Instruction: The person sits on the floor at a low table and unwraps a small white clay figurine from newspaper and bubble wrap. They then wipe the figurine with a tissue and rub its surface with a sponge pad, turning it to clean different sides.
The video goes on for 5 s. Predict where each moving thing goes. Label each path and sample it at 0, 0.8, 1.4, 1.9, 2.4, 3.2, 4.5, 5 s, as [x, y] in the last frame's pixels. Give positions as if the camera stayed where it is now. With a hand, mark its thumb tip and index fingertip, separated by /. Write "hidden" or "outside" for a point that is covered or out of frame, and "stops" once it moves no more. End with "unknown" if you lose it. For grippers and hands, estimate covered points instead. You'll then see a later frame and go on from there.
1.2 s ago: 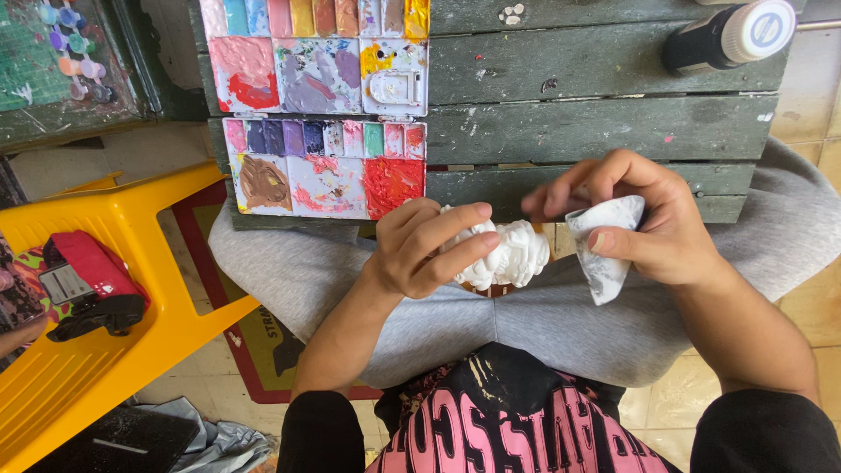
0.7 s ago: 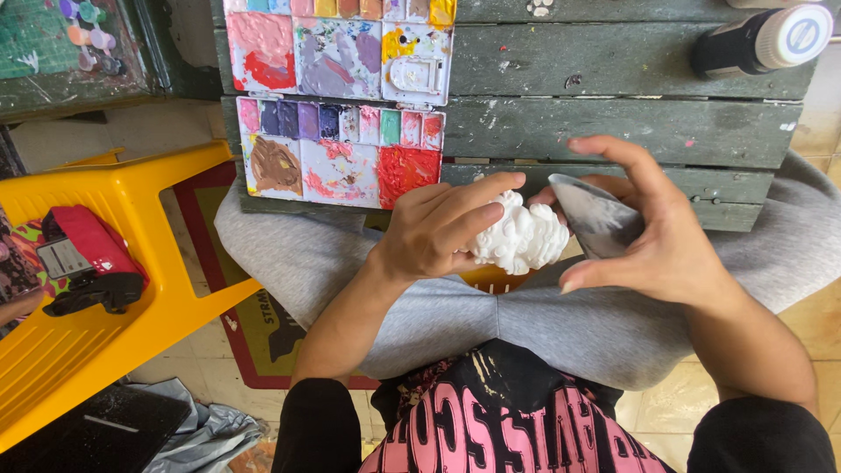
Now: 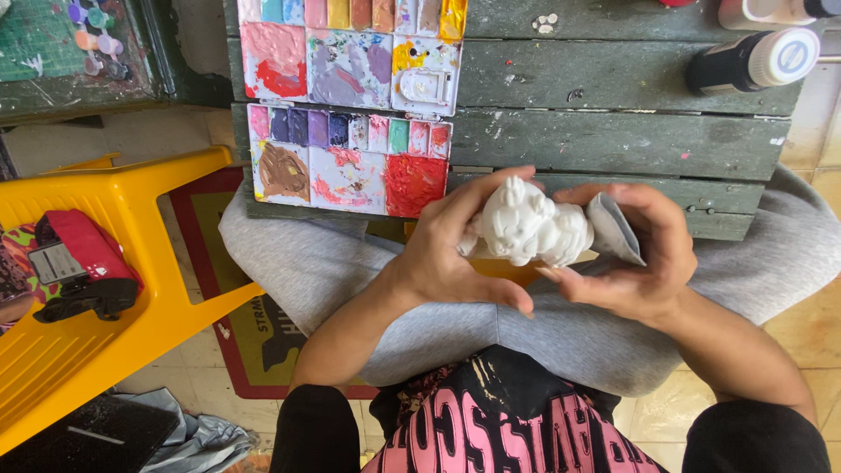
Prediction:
white clay figurine: [528, 226] [532, 244] [532, 297] [541, 310] [530, 311] [531, 301] [516, 298] [499, 285]
folded gray sanding pad: [615, 230] [654, 255] [603, 280] [632, 245] [591, 278] [625, 234] [677, 254] [662, 226]
left hand: [530, 308]/[514, 174] [535, 263]/[539, 207] [525, 329]/[541, 259] [528, 346]/[552, 276] [522, 347]/[543, 279] [520, 339]/[540, 271] [504, 325]/[521, 276] [486, 332]/[512, 252]
right hand: [548, 275]/[613, 192] [645, 272]/[647, 235] [607, 301]/[587, 268] [618, 285]/[595, 240] [589, 288]/[569, 256] [607, 243]/[602, 207] [738, 325]/[642, 171] [690, 253]/[587, 221]

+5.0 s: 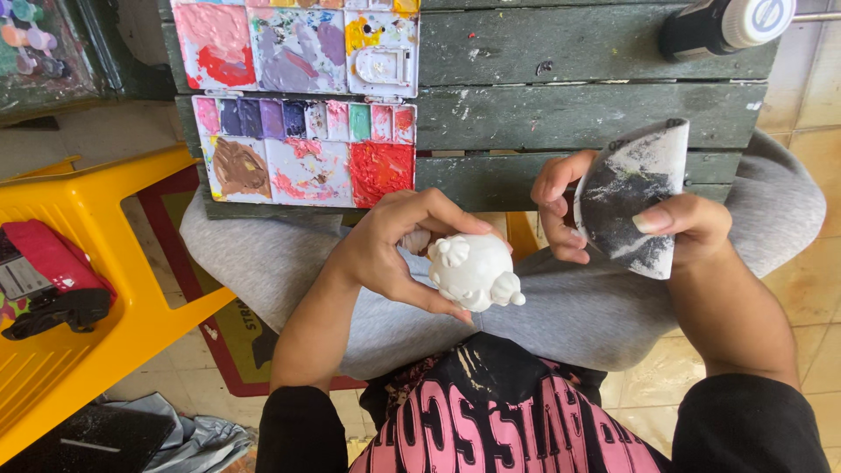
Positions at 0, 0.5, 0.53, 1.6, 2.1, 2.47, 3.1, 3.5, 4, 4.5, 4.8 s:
white clay figurine: [470, 269] [469, 275] [472, 273] [451, 263] [449, 251] [445, 246] [432, 243] [434, 233] [452, 217] [444, 235] [449, 225]
folded gray sanding pad: [633, 197] [628, 180] [628, 177] [566, 282] [593, 266] [588, 253] [520, 261] [506, 251] [557, 184] [510, 230] [536, 233]
left hand: [460, 319]/[481, 235] [430, 323]/[497, 238] [429, 313]/[507, 234] [475, 309]/[493, 230] [473, 295]/[484, 225] [465, 294]/[483, 223] [469, 292]/[473, 206] [436, 268]/[486, 190] [405, 223]/[489, 190] [430, 233]/[495, 182] [440, 253]/[481, 168]
right hand: [662, 224]/[558, 197] [601, 202]/[600, 178] [608, 196]/[612, 171] [596, 315]/[588, 293] [611, 303]/[601, 276] [586, 291]/[581, 272] [550, 295]/[540, 273] [538, 283]/[533, 264] [557, 233]/[554, 201] [542, 261]/[535, 236] [554, 269]/[553, 235]

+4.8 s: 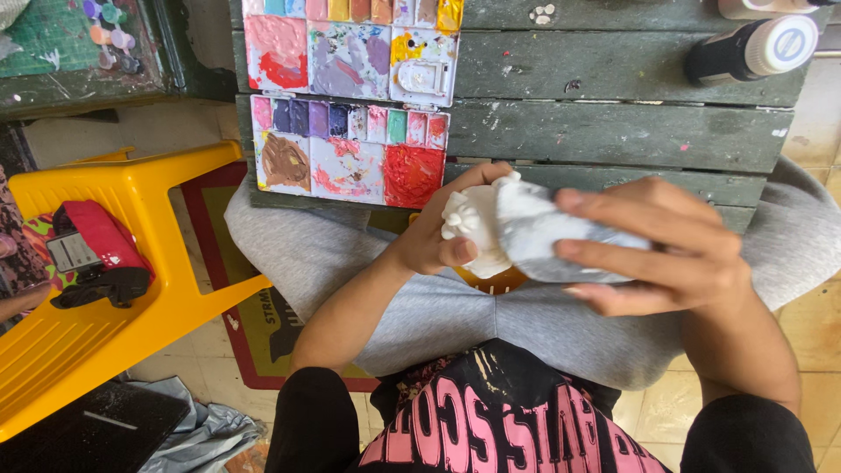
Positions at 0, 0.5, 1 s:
folded gray sanding pad: [559, 238] [585, 199] [573, 101]
left hand: [466, 251]/[509, 177] [459, 250]/[514, 186] [432, 236]/[503, 202]
right hand: [574, 274]/[574, 240] [581, 249]/[584, 213] [549, 181]/[563, 122]

